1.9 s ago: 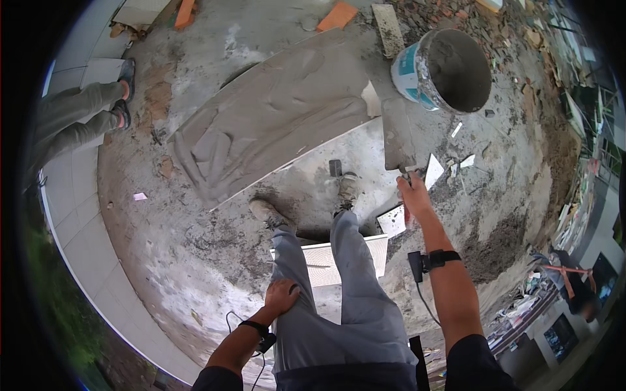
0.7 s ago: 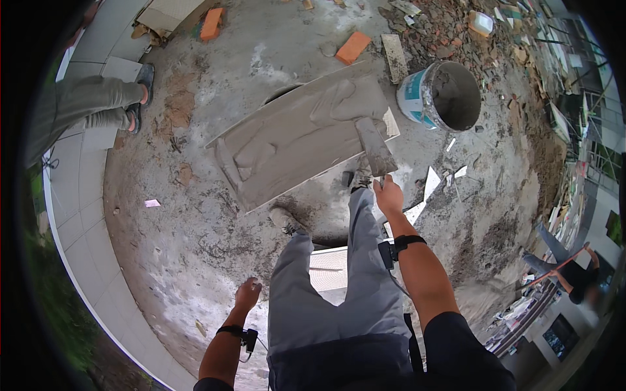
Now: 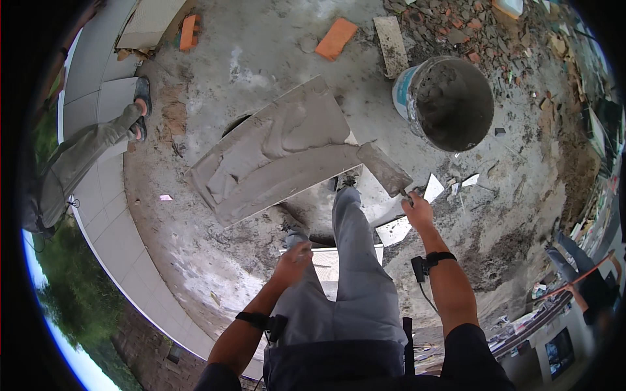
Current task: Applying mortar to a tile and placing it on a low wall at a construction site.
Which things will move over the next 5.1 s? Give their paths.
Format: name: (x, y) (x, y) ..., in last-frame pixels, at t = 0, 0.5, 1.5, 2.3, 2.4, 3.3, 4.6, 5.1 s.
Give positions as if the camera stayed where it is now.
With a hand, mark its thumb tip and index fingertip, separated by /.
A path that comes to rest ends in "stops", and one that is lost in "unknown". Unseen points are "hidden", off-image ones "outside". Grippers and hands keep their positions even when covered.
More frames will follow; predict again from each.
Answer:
mortar trowel: (386, 172) (391, 136) (376, 155) (293, 213) (301, 210) (340, 201) (299, 201) (392, 177)
left hand: (310, 256)/(308, 244) (301, 255)/(299, 245) (307, 255)/(305, 248) (267, 280)/(266, 273) (263, 283)/(262, 278) (287, 280)/(287, 275) (283, 278)/(284, 273) (270, 268)/(269, 262)
right hand: (403, 201)/(410, 198) (411, 157)/(418, 158) (401, 165)/(414, 164) (306, 234)/(317, 233) (316, 230)/(328, 229) (345, 229)/(353, 222) (312, 228)/(321, 222) (398, 211)/(408, 206)

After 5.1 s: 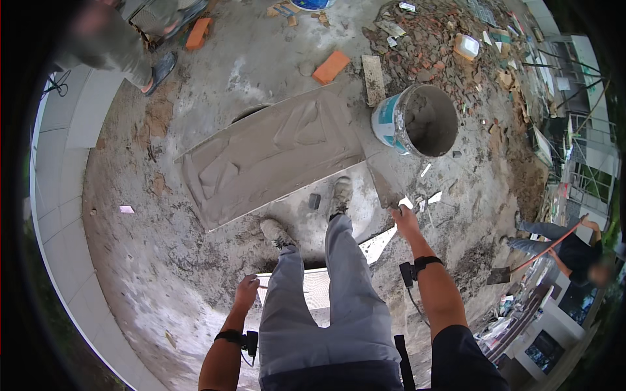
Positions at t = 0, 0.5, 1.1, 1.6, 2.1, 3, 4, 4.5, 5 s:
mortar trowel: (384, 183) (355, 121) (451, 139) (453, 154) (215, 177) (220, 184) (277, 187) (313, 180) (445, 155)
left hand: (257, 281)/(255, 276) (294, 252)/(287, 246) (230, 251)/(227, 252) (216, 260)/(215, 258) (245, 266)/(245, 261) (259, 269)/(260, 264) (257, 272)/(258, 267) (254, 263)/(254, 260) (201, 232)/(198, 230)
right hand: (393, 211)/(399, 209) (377, 145)/(379, 142) (463, 175)/(465, 160) (446, 222)/(455, 204) (225, 212)/(240, 208) (227, 210)/(235, 216) (288, 219)/(301, 216) (331, 211)/(342, 204) (452, 192)/(460, 184)

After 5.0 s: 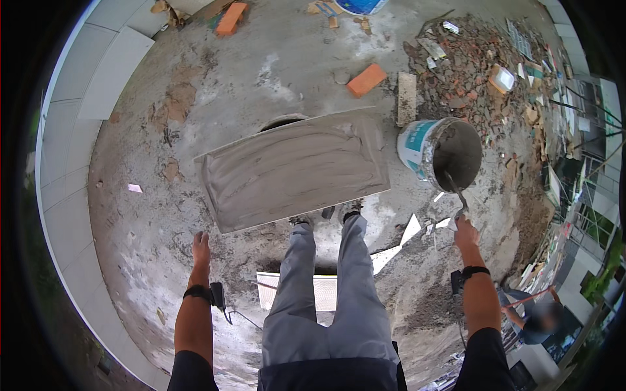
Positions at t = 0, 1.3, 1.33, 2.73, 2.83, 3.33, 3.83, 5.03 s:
large white rectangular tile: (293, 168) (291, 189) (292, 188) (303, 173) (309, 177) (520, 104) (570, 43) hidden
left hand: (206, 234)/(202, 231) (179, 223)/(179, 219) (177, 225)/(178, 222) (184, 227)/(201, 222) (173, 219)/(192, 212) outside unknown
right hand: (455, 227)/(464, 221) (392, 202)/(401, 204) (396, 196)/(403, 198) (424, 149)/(417, 147) (435, 150)/(425, 149) (569, 166)/(556, 161) (592, 175)/(582, 165) (606, 110)/(597, 106)

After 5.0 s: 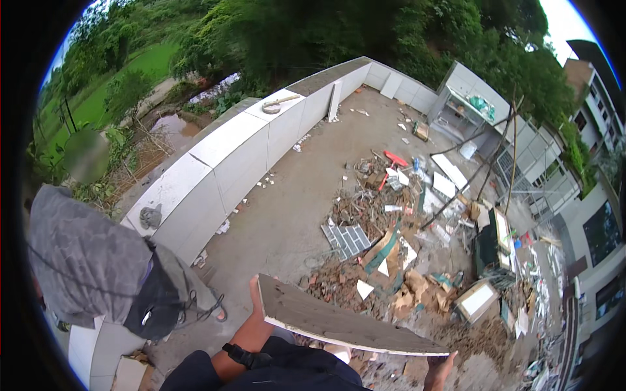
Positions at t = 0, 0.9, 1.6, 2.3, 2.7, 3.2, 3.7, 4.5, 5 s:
large white rectangular tile: (347, 325) (314, 135) (340, 91) (334, 66) (325, 63) (313, 78) (308, 82) (310, 91) (310, 94)
left hand: (253, 275)/(272, 279) (252, 130)/(263, 130) (306, 82)/(312, 85) (310, 89)/(313, 93) (317, 92)/(321, 97) (312, 99)/(315, 101) (307, 103)/(309, 105) (306, 108)/(309, 110) (305, 110)/(308, 112)
right hand: (457, 352)/(445, 347) (389, 153)/(380, 156) (394, 115)/(391, 120) (362, 64)/(361, 69) (337, 54)/(337, 58) (319, 71)/(320, 75) (313, 76)/(315, 79) stops

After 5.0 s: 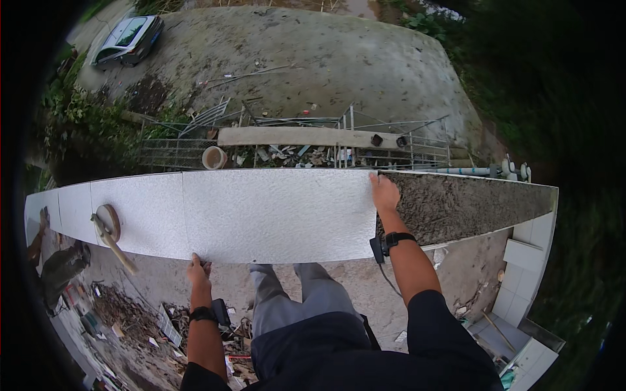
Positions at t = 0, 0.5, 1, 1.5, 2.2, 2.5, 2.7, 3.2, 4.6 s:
large white rectangular tile: (280, 215) (276, 207) (259, 221) stops
round tile beater with wooden handle: (107, 226) (107, 226) (105, 232) (108, 239) (149, 294) (153, 298) (150, 298) (141, 301) (185, 275)
left hand: (193, 253)/(200, 259) (192, 261)/(200, 266) (128, 250)/(139, 253) (147, 275)/(148, 272) (198, 305)/(198, 293) (201, 309)/(202, 298) (199, 308)/(199, 299) (189, 314)/(187, 301) (230, 325)/(219, 307)
right hand: (372, 174)/(380, 184) (385, 175)/(396, 177) (370, 268)/(373, 259) (146, 321)/(142, 309) (155, 325)/(158, 318) (161, 325)/(162, 315) (157, 327)/(159, 317) (152, 329)/(153, 319) (217, 292)/(223, 278)

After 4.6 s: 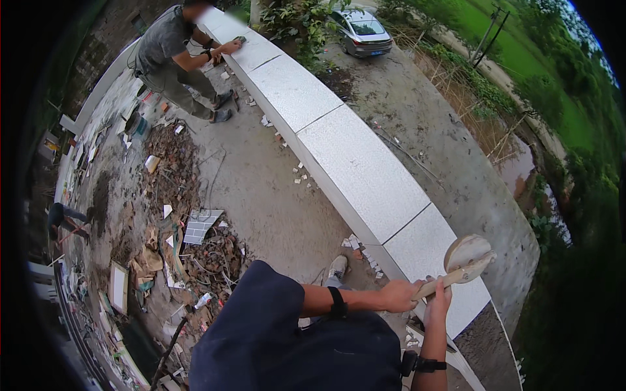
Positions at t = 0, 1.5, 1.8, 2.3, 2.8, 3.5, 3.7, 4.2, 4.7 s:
round tile beater with wooden handle: (467, 260) (449, 271) (447, 274) (446, 276) (449, 275) (444, 271) (448, 271) (446, 267) (439, 269)
left hand: (415, 303)/(417, 288) (417, 263)/(421, 231) unknown
right hand: (442, 280)/(439, 277) (439, 291)/(434, 295) (436, 297)/(431, 300) (436, 296)/(431, 300) (439, 296)/(434, 300) (437, 291)/(433, 294) (438, 290)/(432, 293) (438, 287)/(431, 291) (433, 290)/(427, 294)

